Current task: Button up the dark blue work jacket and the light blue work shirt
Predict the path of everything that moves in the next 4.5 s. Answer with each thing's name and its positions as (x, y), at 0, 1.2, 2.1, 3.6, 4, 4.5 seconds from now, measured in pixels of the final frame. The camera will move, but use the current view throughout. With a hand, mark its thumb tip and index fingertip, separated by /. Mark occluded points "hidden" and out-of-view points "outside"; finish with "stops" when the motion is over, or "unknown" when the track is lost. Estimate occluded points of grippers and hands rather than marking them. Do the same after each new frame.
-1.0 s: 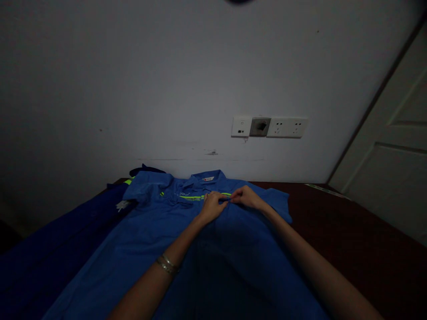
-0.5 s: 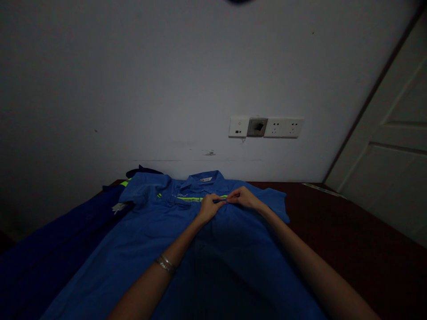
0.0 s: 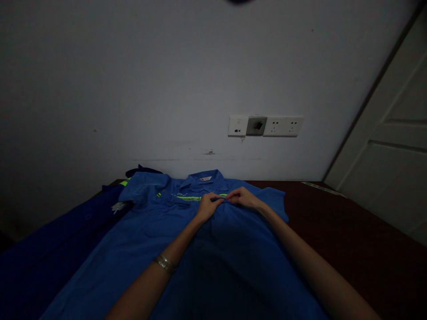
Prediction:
left hand: (223, 200)/(224, 199) (223, 201)/(224, 200) (222, 200)/(222, 199) (220, 205)/(223, 203) (219, 210)/(223, 209) (213, 197)/(213, 202)
right hand: (230, 202)/(225, 201) (227, 201)/(225, 203) (226, 199)/(225, 199) (226, 201)/(225, 200) (225, 207)/(231, 210) (226, 207)/(231, 209)

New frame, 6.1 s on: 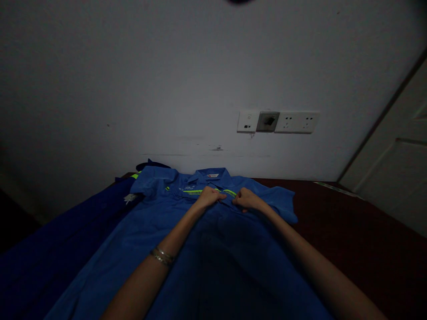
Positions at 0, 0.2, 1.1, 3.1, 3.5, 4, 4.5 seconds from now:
left hand: (227, 196)/(219, 200) (230, 191)/(222, 198) (222, 183)/(218, 193) (229, 196)/(229, 198) (227, 201)/(229, 201) (228, 196)/(222, 201) (228, 204)/(224, 206)
right hand: (234, 203)/(237, 204) (234, 203)/(236, 204) (232, 199)/(229, 199) (232, 193)/(233, 199) (232, 199)/(231, 200) (232, 204)/(231, 202) (233, 206)/(232, 204)

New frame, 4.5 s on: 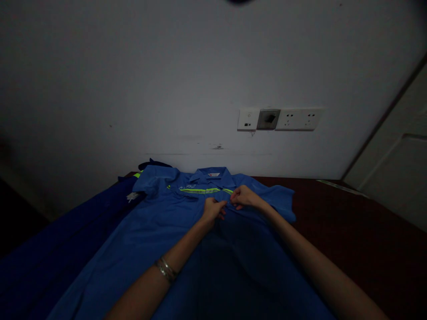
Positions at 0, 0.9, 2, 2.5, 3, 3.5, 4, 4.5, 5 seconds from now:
left hand: (228, 202)/(224, 204) (227, 199)/(225, 204) (228, 200)/(224, 206) (221, 192)/(222, 197) (223, 190)/(223, 194) (224, 199)/(226, 198) (222, 196)/(225, 191) (221, 196)/(223, 188) (220, 199)/(222, 194)
right hand: (233, 204)/(232, 202) (232, 201)/(232, 200) (229, 201)/(228, 200) (227, 201)/(226, 195) (227, 194)/(226, 196) (228, 194)/(229, 198) stops

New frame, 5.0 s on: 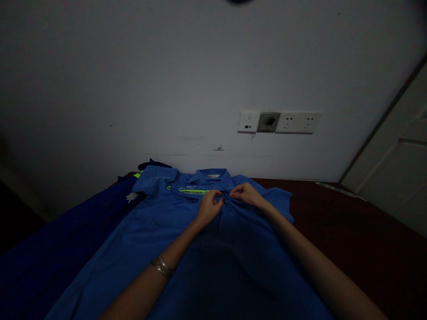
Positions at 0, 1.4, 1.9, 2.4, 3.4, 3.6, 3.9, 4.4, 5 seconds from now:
light blue work shirt: (208, 238) (199, 237) (201, 230) stops
left hand: (221, 200)/(223, 195) (195, 192)/(198, 190) (197, 194)/(201, 192) (190, 189)/(190, 184) (207, 184)/(209, 186) (204, 183)/(206, 186) (206, 185)/(206, 188) (206, 185)/(206, 188) (206, 184)/(204, 191)
right hand: (231, 196)/(230, 197) (217, 190)/(212, 189) (216, 186)/(208, 183) (216, 183)/(211, 181) (213, 177)/(210, 176) (213, 182)/(210, 182) (209, 187)/(210, 187) stops

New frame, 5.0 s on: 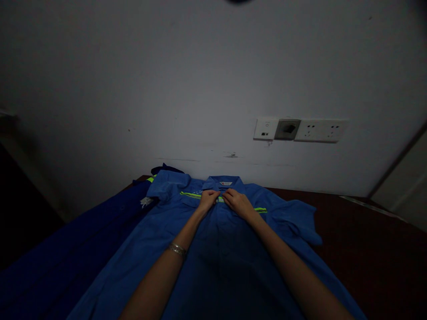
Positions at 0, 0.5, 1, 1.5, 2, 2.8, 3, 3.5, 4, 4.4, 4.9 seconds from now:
right hand: (224, 199)/(223, 197) (225, 199)/(224, 198) (225, 200)/(223, 199) (224, 196)/(222, 197) (223, 196)/(222, 197) (223, 196)/(219, 188) (224, 197)/(221, 190) (228, 199)/(227, 196) (228, 198)/(225, 195) (228, 198)/(225, 195) (230, 204)/(225, 202)

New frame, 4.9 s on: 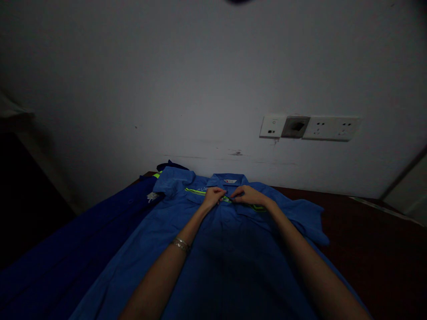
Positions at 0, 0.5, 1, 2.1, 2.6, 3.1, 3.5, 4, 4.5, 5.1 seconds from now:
light blue work shirt: (222, 243) (221, 242) (221, 242) (219, 245) (219, 251) stops
left hand: (226, 192)/(226, 194) (230, 194)/(229, 197) (229, 194)/(226, 198) (230, 198)/(227, 199) (225, 215)/(224, 219) (226, 215)/(224, 220) (226, 213)/(224, 218) (227, 211)/(225, 215) stops
right hand: (234, 201)/(230, 199) (236, 202)/(231, 200) (235, 201)/(232, 200) (239, 187)/(236, 186) (234, 195)/(229, 194) (232, 221)/(230, 219) (232, 222)/(231, 220) (231, 219)/(228, 215) stops

